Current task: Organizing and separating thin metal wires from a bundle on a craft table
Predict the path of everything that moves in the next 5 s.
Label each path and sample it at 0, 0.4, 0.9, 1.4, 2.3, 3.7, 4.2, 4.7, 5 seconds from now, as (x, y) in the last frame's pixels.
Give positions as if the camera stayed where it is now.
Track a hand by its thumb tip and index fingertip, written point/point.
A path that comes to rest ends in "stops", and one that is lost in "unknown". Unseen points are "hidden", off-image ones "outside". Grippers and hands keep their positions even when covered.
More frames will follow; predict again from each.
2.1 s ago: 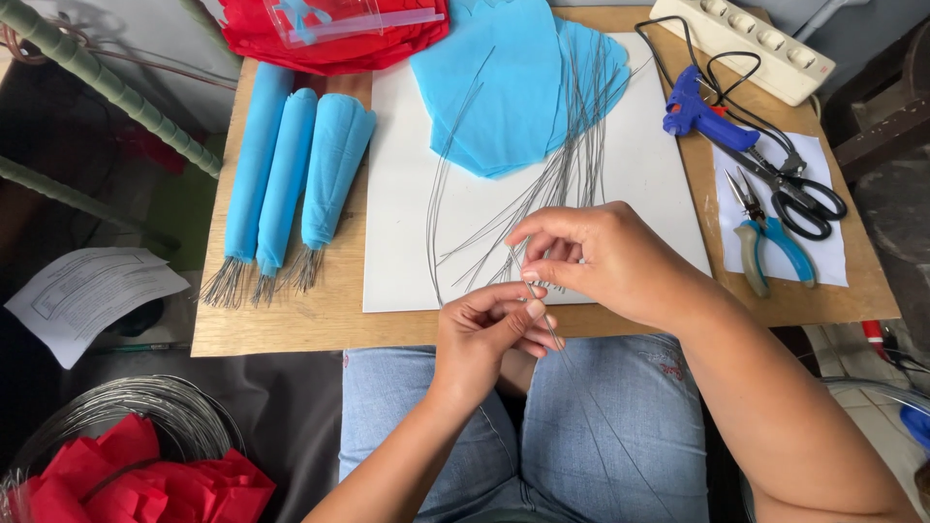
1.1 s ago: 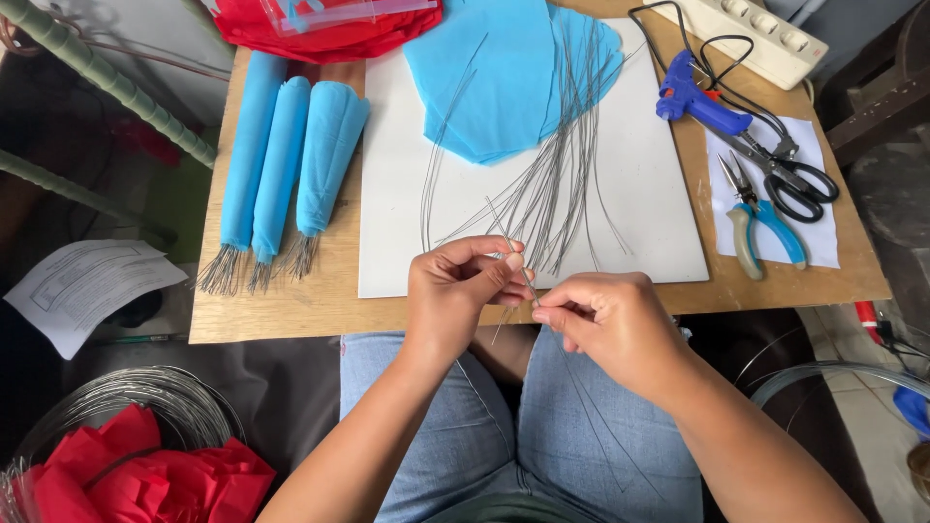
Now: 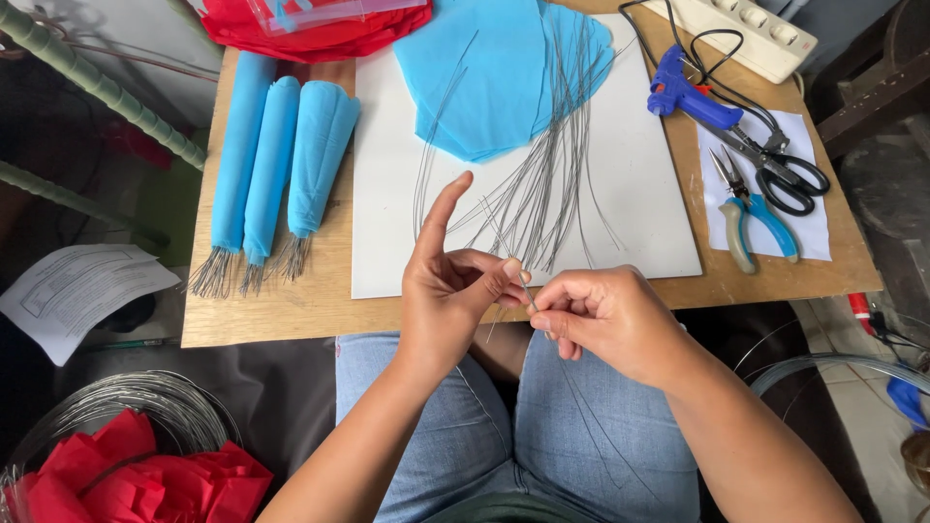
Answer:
pair of thin metal wires: (529, 301) (528, 299) (562, 310) (564, 315) (525, 287) (479, 193) (496, 217) (472, 213) (474, 212)
left hand: (517, 263)/(471, 184) (519, 266)/(477, 190) (569, 345)/(569, 329) (580, 348)/(581, 339) (538, 298)/(538, 289) (568, 310)/(573, 306) (564, 332)/(567, 330) (553, 318)/(556, 307) (563, 327)/(567, 318)
right hand: (539, 323)/(532, 319) (540, 323)/(535, 321) (553, 280)/(547, 277) (549, 277)/(542, 271) (563, 355)/(560, 360) (590, 350)/(594, 345) (606, 395)/(595, 400) (594, 389)/(593, 383) (590, 366)/(588, 358)

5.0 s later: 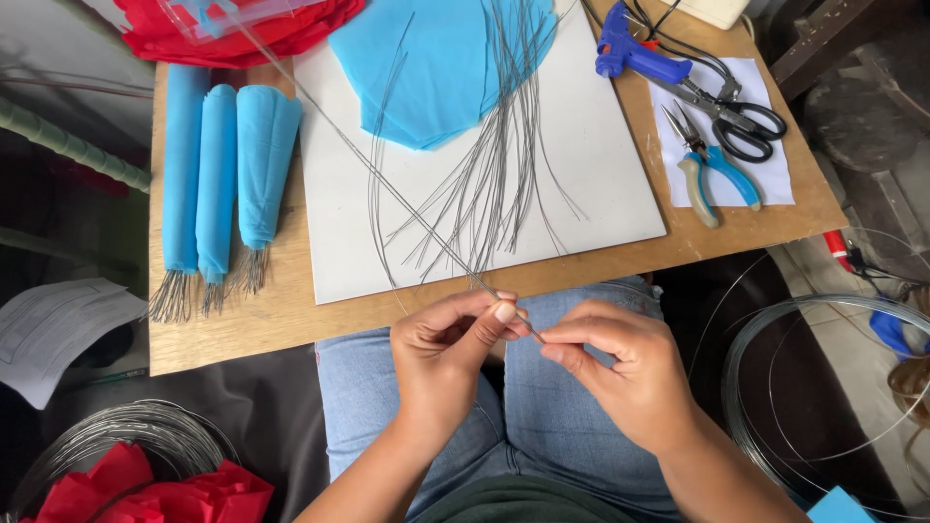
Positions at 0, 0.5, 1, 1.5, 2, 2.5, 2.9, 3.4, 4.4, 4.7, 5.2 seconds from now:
blue and grey needle-nose pliers: (703, 158) (703, 158) (703, 158) (703, 158) (703, 158) (703, 158) (703, 158) (703, 158) (669, 293) (655, 349) (604, 341)
pair of thin metal wires: (407, 208) (397, 250) (340, 428) (371, 451) (355, 459) (387, 469) (553, 422) (559, 407) (548, 246) (563, 262) (555, 321)
left hand: (511, 314)/(515, 304) (512, 356)/(485, 375) (526, 451)/(511, 452) (523, 453)/(520, 467) (551, 436)/(545, 466) (533, 427)/(554, 434) (540, 428)/(558, 443) (548, 418)/(564, 421) (531, 255)/(558, 255) (546, 268)/(571, 274) (547, 327)/(568, 340)
right hand: (545, 350)/(542, 341) (545, 351)/(546, 357) (543, 448)/(551, 449) (568, 460)/(573, 460) (563, 438)/(575, 444) (576, 417)/(571, 423) (566, 412)/(569, 428) (584, 406)/(570, 399) unknown

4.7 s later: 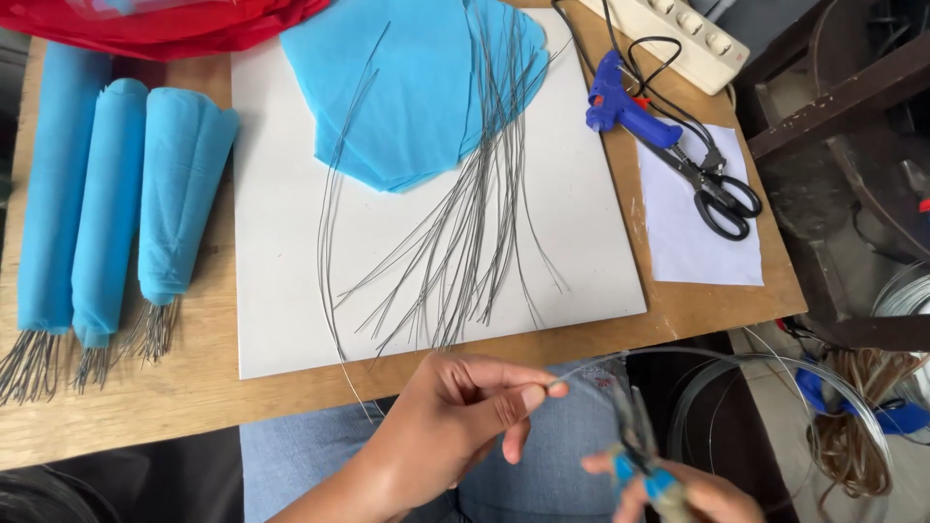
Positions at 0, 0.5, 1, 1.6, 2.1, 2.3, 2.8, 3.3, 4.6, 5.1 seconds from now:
blue and grey needle-nose pliers: (642, 462) (607, 486) (599, 490) (584, 496) (579, 495) (582, 496) (585, 493) (583, 492) (562, 474) (614, 424)
pair of thin metal wires: (559, 379) (556, 481) outside outside outside outside outside outside (532, 467) (500, 494)
left hand: (540, 389)/(567, 392) (546, 486)/(574, 515) outside outside outside outside outside outside (519, 497)/(534, 510) (487, 505)/(505, 512)
right hand: (654, 521)/outside outside/(582, 507) outside (578, 500)/(566, 511) (574, 499)/(555, 514) (579, 504)/(555, 507) (566, 502)/(555, 497) (567, 493)/(554, 486) (518, 472)/(515, 453) (569, 438)/(567, 432)

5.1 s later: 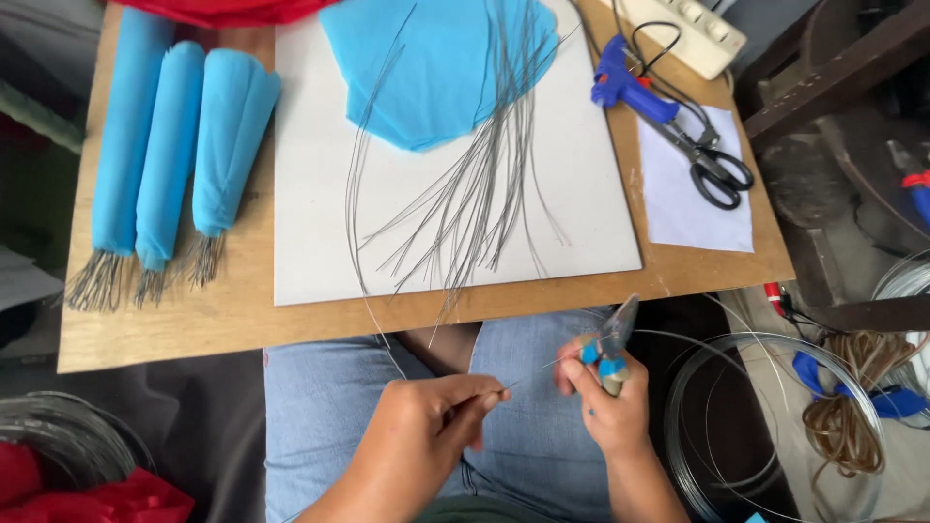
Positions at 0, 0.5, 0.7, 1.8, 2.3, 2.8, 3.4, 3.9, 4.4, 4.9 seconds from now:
blue and grey needle-nose pliers: (607, 353) (657, 305) (665, 253) (691, 222) stops
large bundle of thin metal wires: (494, 145) (494, 145) (494, 145) (494, 145) (501, 143) (554, 154) (578, 136) (517, 164) (605, 225) (850, 80)
pair of thin metal wires: (503, 389) (400, 346) (395, 320) (421, 158) hidden hidden hidden hidden hidden hidden
small bunch of thin metal wires: (353, 174) (353, 174) (353, 174) (353, 174) (359, 134) (363, 134) (364, 112) hidden hidden hidden
left hand: (492, 397)/(507, 406) (384, 370)/(402, 355) (374, 347)/(390, 330) (392, 80)/(397, 87) (367, 140)/(354, 143) (361, 150)/(352, 149) (375, 120)/(377, 116) (492, 212)/(487, 218) (534, 357)/(515, 361) (450, 311)/(443, 250)
right hand: (566, 363)/(565, 360) (626, 314)/(627, 325) (649, 273)/(670, 256) (443, 232)/(421, 224) (502, 110)/(537, 122) (547, 158)/(560, 163) (581, 123)/(565, 145) (507, 156)/(495, 190) (625, 183)/(599, 225) outside/(782, 115)

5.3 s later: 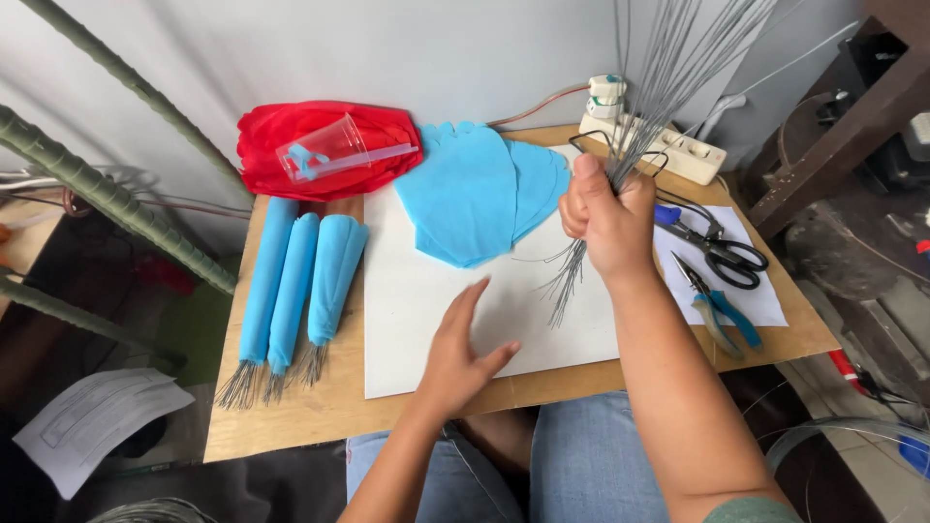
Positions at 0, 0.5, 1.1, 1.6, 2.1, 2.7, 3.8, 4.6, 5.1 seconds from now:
large bundle of thin metal wires: (622, 171) (625, 177) (584, 164) (604, 179) (632, 191) (550, 313) (463, 357) (486, 342) (479, 337)
left hand: (517, 344)/(488, 277) (565, 300)/(558, 274) (553, 299)/(531, 270) (574, 312)/(513, 272) (550, 342)/(511, 284) (488, 428)/(436, 357) (459, 254)/(444, 312) (461, 287)/(479, 322) (474, 278)/(482, 298)
right hand: (589, 152)/(595, 219) (592, 160)/(599, 218) (558, 153)/(560, 211) (573, 177)/(575, 235) (596, 201)/(604, 252) (556, 357)/(548, 392) (509, 448)/(514, 479) (523, 419)/(521, 453) (517, 420)/(519, 451)

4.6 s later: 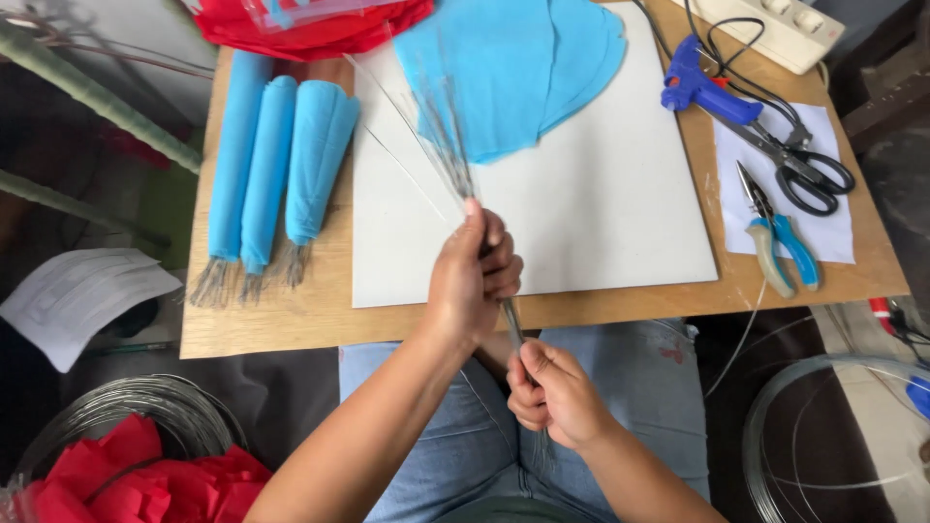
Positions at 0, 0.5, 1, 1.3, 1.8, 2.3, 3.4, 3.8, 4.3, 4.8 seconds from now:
large bundle of thin metal wires: (491, 261) (483, 255) (507, 109) (516, 111) (513, 131) (510, 135) (496, 118) stops
two loose thin metal wires: hidden hidden hidden hidden hidden (519, 127) (571, 108) (564, 120) (570, 118) (578, 117)
left hand: (465, 190)/(485, 237) (483, 178)/(492, 206) (513, 115)/(527, 113) (520, 128)/(532, 130) (519, 142)/(515, 147) (516, 146)/(511, 150) (508, 131)/(506, 136) stops
right hand: (526, 347)/(519, 381) (519, 348)/(517, 380) (561, 91)/(550, 111) (528, 101)/(531, 110) (523, 122)/(528, 127) (520, 119)/(523, 126) (567, 80)/(569, 78) (572, 80)/(576, 85) (574, 98)/(578, 105) (575, 116)/(581, 122)

